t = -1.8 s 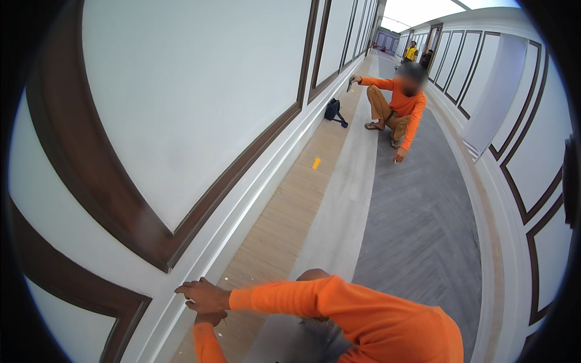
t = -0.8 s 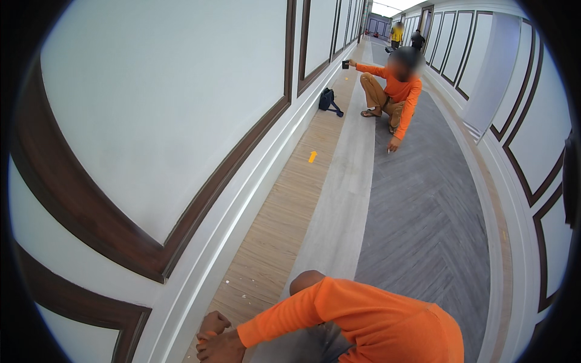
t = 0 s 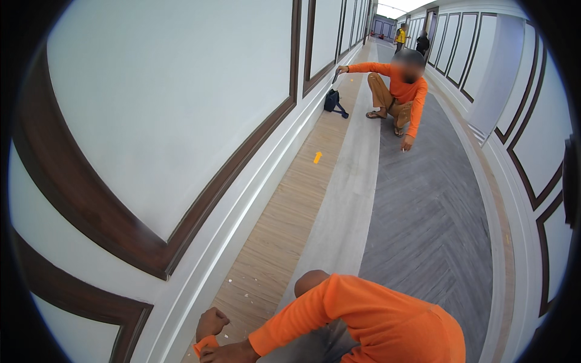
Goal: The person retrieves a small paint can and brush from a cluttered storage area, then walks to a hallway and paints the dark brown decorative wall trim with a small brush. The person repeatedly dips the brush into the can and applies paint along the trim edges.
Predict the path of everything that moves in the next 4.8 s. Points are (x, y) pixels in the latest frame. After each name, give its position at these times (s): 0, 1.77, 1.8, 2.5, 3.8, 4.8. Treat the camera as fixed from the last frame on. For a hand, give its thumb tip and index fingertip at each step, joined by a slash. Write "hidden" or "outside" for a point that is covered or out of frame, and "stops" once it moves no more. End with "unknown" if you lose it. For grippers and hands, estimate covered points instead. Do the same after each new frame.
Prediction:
left hand: (227, 322)/(222, 320) (229, 322)/(224, 318) (229, 322)/(224, 318) (226, 321)/(224, 319) (226, 319)/(224, 318) outside

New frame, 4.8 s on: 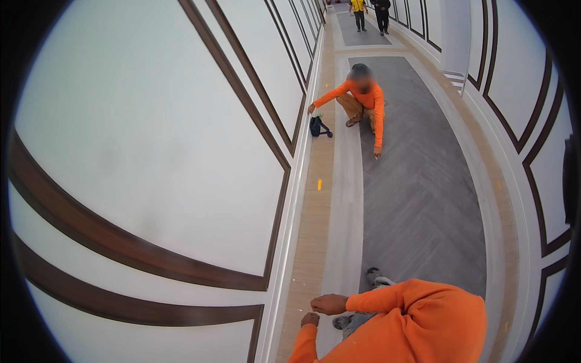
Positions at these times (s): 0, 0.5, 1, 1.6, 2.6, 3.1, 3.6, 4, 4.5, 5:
cigarette: hidden hidden (341, 280) hidden hidden hidden hidden hidden hidden (441, 52)
left hand: (318, 316)/(313, 314) (325, 324)/(323, 325) (346, 280)/(341, 279) (374, 223)/(369, 225) (391, 161)/(390, 164) (398, 143)/(399, 146) (411, 93)/(408, 94) (405, 96)/(404, 97) (406, 84)/(404, 86) (443, 50)/(442, 51)
right hand: (315, 314)/(314, 309) (383, 252)/(385, 254) (442, 241)/(443, 248) (456, 232)/(454, 236) (458, 168)/(459, 172) (449, 124)/(447, 128) (454, 136)/(454, 139) (461, 114)/(460, 116) (454, 92)/(454, 94) (452, 105)/(452, 107)

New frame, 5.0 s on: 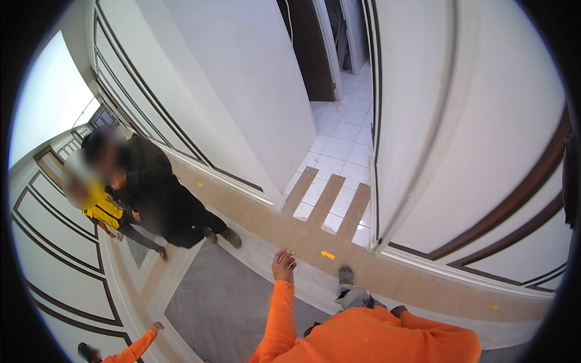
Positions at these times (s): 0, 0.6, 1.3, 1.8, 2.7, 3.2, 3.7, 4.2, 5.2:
cigarette: (291, 264) (278, 132) (292, 39) hidden hidden hidden (351, 11) (351, 54) hidden
left hand: (289, 251)/(287, 249) (277, 131)/(275, 129) (287, 37)/(284, 36) (305, 24)/(300, 23) (340, 12)/(337, 11) (349, 11)/(347, 9) (350, 11)/(348, 10) (350, 53)/(347, 54) (354, 72)/(353, 74)
right hand: (391, 315)/(392, 314) (362, 214)/(363, 216) (355, 208)/(357, 212) (358, 126)/(360, 130) (369, 132)/(370, 134) (393, 92)/(393, 94) (380, 88)/(381, 91) (391, 73)/(390, 74) (385, 66)/(385, 68)

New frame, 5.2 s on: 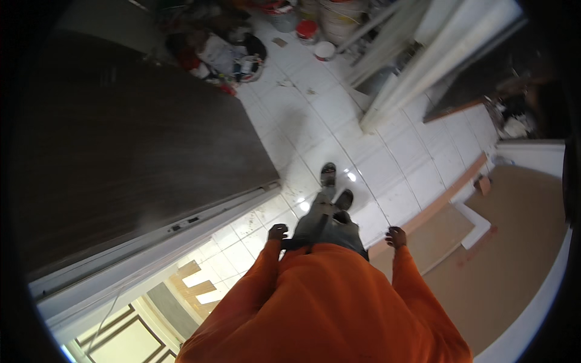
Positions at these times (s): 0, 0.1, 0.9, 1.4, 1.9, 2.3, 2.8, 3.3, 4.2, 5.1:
cigarette: hidden hidden hidden hidden (268, 123) (253, 123) hidden hidden hidden hidden
left hand: (285, 225)/(285, 223) (294, 215)/(293, 213) (292, 210)/(292, 209) (308, 213)/(308, 212) (272, 124)/(272, 122) (260, 123)/(258, 121) (278, 152)/(277, 154) (272, 117)/(271, 115) (305, 69)/(296, 84) (305, 65)/(302, 81)
right hand: (389, 228)/(388, 226) (395, 226)/(395, 225) (387, 177)/(386, 177) (364, 144)/(362, 143) (365, 140)/(363, 141) (345, 116)/(345, 118) (323, 75)/(331, 80) (297, 50)/(311, 55) (255, 57)/(252, 59) (250, 56)/(252, 57)

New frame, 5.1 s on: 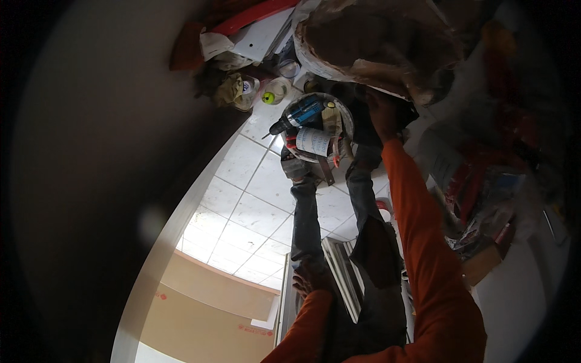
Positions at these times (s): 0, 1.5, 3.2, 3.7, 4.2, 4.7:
thin red paintbrush: hidden hidden (403, 107) (404, 105) (420, 113) (439, 135)
left hand: (328, 266)/(304, 261) (278, 157)/(276, 157) (366, 96)/(374, 81) (364, 99)/(374, 79) (342, 106)/(322, 100) (313, 82)/(291, 81)
right hand: (368, 95)/(367, 92) (392, 91)/(391, 88) (409, 118)/(407, 108) (412, 109)/(410, 105) (433, 122)/(428, 117) (441, 163)/(443, 157)

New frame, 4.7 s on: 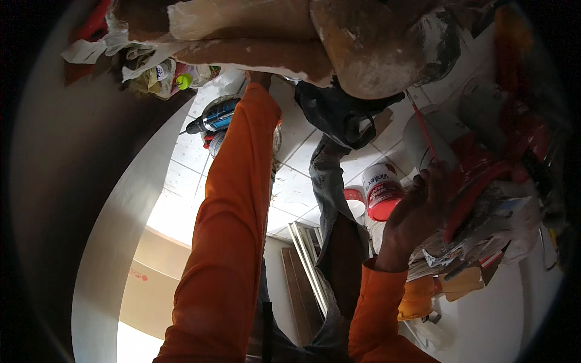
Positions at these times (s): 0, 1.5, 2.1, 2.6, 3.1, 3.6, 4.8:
small paint can with yellow lid: hidden hidden (271, 233) (242, 225) (294, 178) (275, 157) (278, 157)
thin red paintbrush: (425, 132) hidden (326, 163) (274, 151) (345, 228) hidden hidden
putty knife with wooden handle: hidden (269, 159) (269, 159) (270, 158) (310, 211) (291, 179) (297, 172)
small dark flat strip: hidden hidden (308, 126) (301, 129) (294, 131) stops
left hand: (268, 50)/(242, 50) (263, 208)/(265, 193) (261, 234)/(276, 223) (239, 231)/(250, 217) (289, 182)/(299, 171) (281, 165)/(273, 146) (287, 161)/(277, 145)
right hand: (421, 175)/(427, 165) (270, 193)/(272, 187) (316, 134)/(318, 133) (269, 157)/(276, 138) (334, 219)/(329, 197) (307, 188)/(315, 183) (309, 182)/(313, 174)

